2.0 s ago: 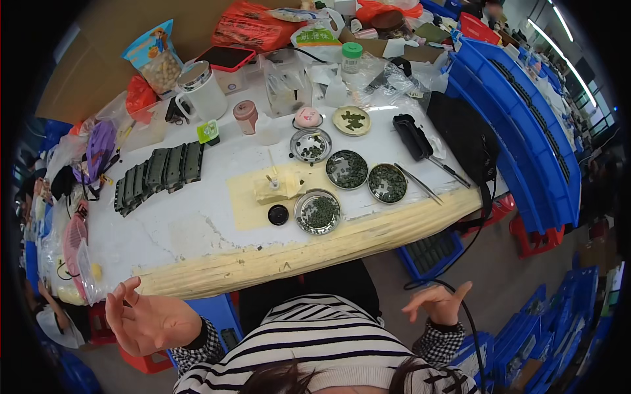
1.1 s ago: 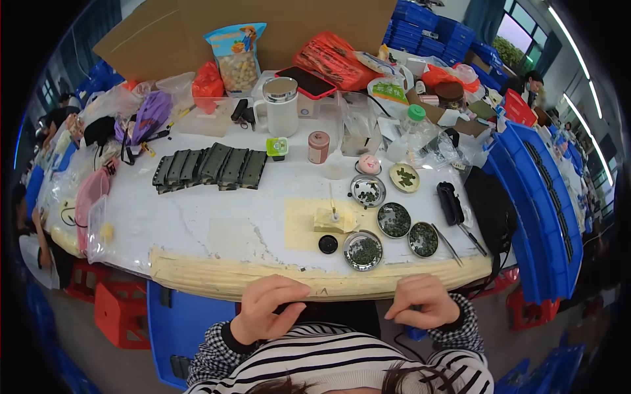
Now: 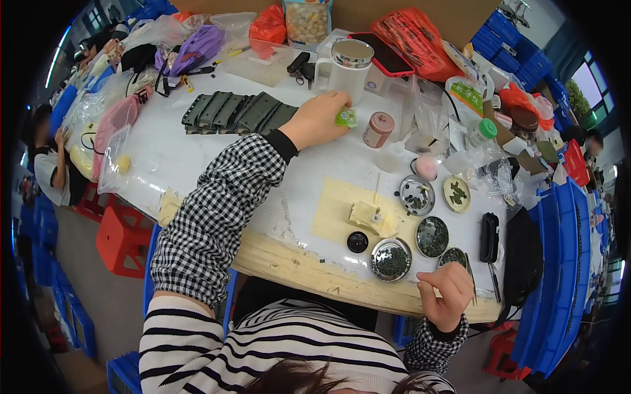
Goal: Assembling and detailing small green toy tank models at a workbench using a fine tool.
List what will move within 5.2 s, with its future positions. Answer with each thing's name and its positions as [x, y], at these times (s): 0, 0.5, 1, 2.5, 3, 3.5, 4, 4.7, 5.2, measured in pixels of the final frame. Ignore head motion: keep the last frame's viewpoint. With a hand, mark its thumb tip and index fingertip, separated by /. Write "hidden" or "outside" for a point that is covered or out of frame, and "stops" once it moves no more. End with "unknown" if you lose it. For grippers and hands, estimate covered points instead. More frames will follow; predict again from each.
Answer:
metal tweezers: [471, 279] [471, 279] [471, 279] [471, 279] [471, 279] [471, 275] [494, 278] [496, 287] [497, 291]
left hand: [343, 129]/[347, 105] [338, 137]/[344, 106] [276, 174]/[279, 139] [266, 165]/[262, 161] [225, 195]/[224, 188] [213, 200]/[214, 194] [226, 202]/[221, 195] [345, 133]/[345, 114] [313, 156]/[318, 120]
right hand: [416, 282]/[423, 276] [411, 281]/[419, 276] [404, 283]/[416, 277] [468, 262]/[453, 265] [488, 284]/[491, 281] [473, 282]/[476, 281] [513, 273]/[508, 263] [513, 294]/[494, 266] [515, 293]/[494, 270]

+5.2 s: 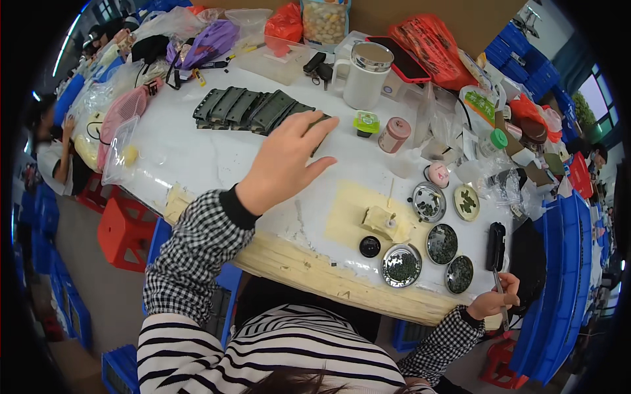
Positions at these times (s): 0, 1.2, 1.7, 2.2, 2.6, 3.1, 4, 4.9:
green toy tank hull: [319, 128] [321, 130] [300, 125] [285, 217] [299, 228] [318, 245] [346, 277] [349, 276]
metal tweezers: [502, 298] [479, 305] [472, 297] [438, 285] [431, 266] [444, 275] [411, 276] [410, 277]
left hand: [327, 158]/[336, 121] [330, 131]/[310, 125] [296, 137]/[283, 147] [267, 203]/[292, 183] [287, 211]/[299, 197] [315, 230]/[322, 206] [339, 247]/[341, 271] [341, 246]/[345, 272]
right hand: [520, 301]/[499, 278] [483, 276]/[480, 269] [469, 275]/[472, 269] [414, 271]/[419, 262] [409, 259]/[410, 255] [416, 262]/[415, 254] [389, 269]/[371, 260] [386, 269]/[370, 262]

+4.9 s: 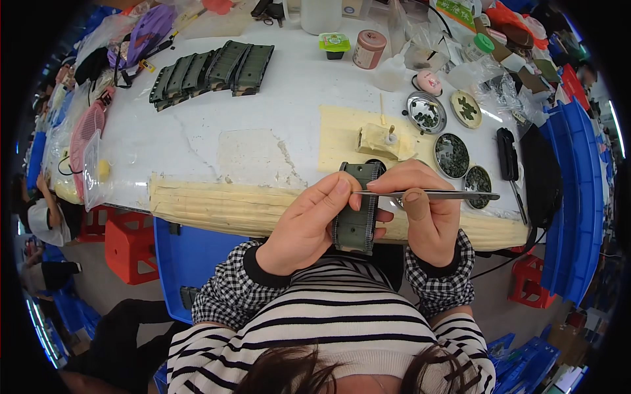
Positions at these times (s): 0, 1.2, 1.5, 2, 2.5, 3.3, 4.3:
green toy tank hull: [357, 209] [295, 185] [293, 182] [312, 178] [313, 178] [314, 179] [320, 182]
metal tweezers: [429, 195] [415, 187] [415, 188] [428, 212] [426, 206] [424, 211] [419, 238]
left hand: [340, 176]/[351, 206] [296, 180]/[292, 147] [286, 174]/[287, 150] [308, 167]/[312, 150] unknown
right hand: [399, 190]/[377, 186] [386, 177]/[384, 172] [385, 178]/[384, 172] [401, 199]/[384, 186] [393, 195]/[377, 183] [386, 199]/[374, 188] [388, 218]/[378, 199]

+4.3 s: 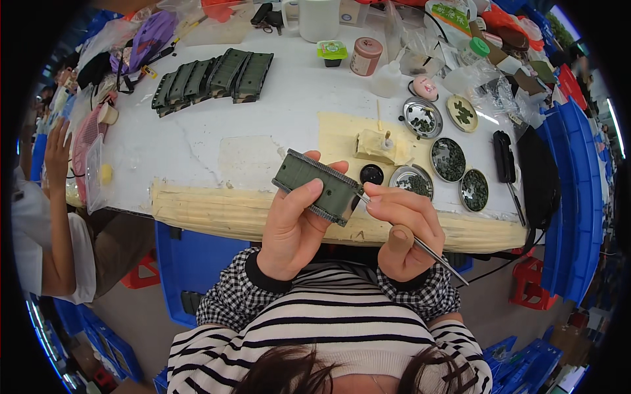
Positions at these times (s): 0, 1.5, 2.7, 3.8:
metal tweezers: [414, 239] [404, 249] [405, 253] [449, 200]
left hand: [313, 183]/[317, 153] [305, 183]/[311, 155] [309, 186]/[314, 155] [305, 172]/[311, 151]
right hand: [383, 221]/[373, 202] [366, 234]/[362, 213] [371, 233]/[368, 216] [425, 190]/[422, 188]

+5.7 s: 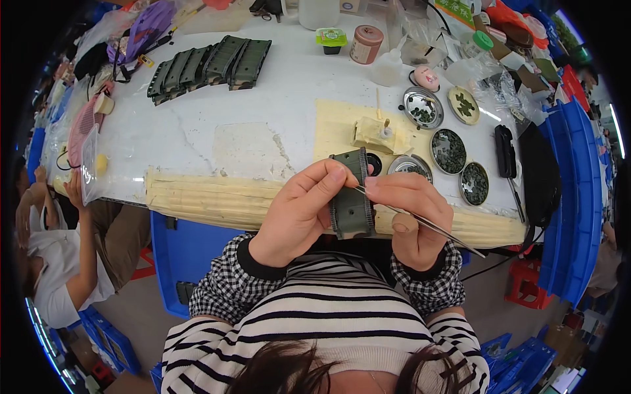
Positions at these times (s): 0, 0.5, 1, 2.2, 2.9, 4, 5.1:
green toy tank hull: [350, 195] [349, 196] [349, 196] [310, 261] [385, 226] [309, 176] [314, 158]
metal tweezers: [422, 222] [418, 218] [418, 219] [373, 247] [457, 235] [418, 183] [410, 214]
left hand: [336, 166]/[351, 181] [329, 167]/[350, 179] [332, 167]/[352, 178] [295, 243]/[316, 242] [377, 200]/[392, 214] [317, 177]/[311, 139] [304, 147]/[314, 128]
right hand: [377, 228]/[373, 192] [367, 217]/[366, 185] [365, 221]/[364, 184] [359, 243]/[326, 238] [441, 227]/[412, 212] [394, 170]/[388, 167] [382, 206]/[362, 192]

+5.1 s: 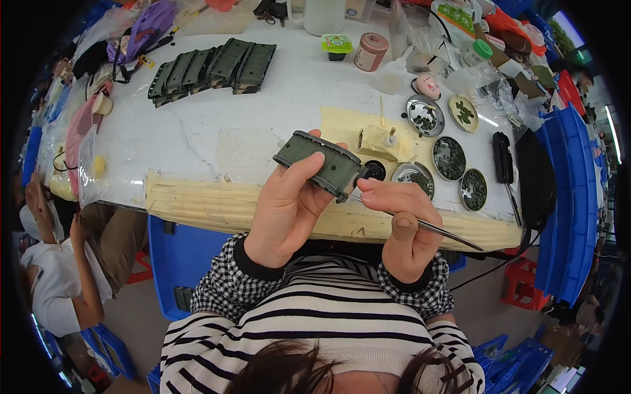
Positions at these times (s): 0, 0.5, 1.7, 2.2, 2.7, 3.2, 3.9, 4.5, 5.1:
green toy tank hull: [319, 165] [318, 164] [334, 165] [307, 125] [314, 124] [339, 153] [339, 158] [336, 157] [339, 143]
metal tweezers: [416, 222] [416, 218] [417, 242] [446, 238] [439, 239] [414, 241] [408, 238] [401, 240] [436, 215]
left hand: [311, 155]/[319, 135] [317, 155]/[316, 134] [328, 158]/[332, 128] [256, 107]/[317, 121] [266, 106]/[319, 120] [285, 116]/[337, 142] [286, 125]/[339, 139] [288, 123]/[340, 135] [288, 119]/[347, 142]
right hand: [390, 214]/[370, 200] [387, 208]/[369, 194] [387, 238]/[381, 205] [452, 247]/[405, 205] [439, 245]/[399, 204] [383, 211]/[373, 189] [381, 208]/[370, 182] [374, 207]/[365, 180] [384, 210]/[402, 184]

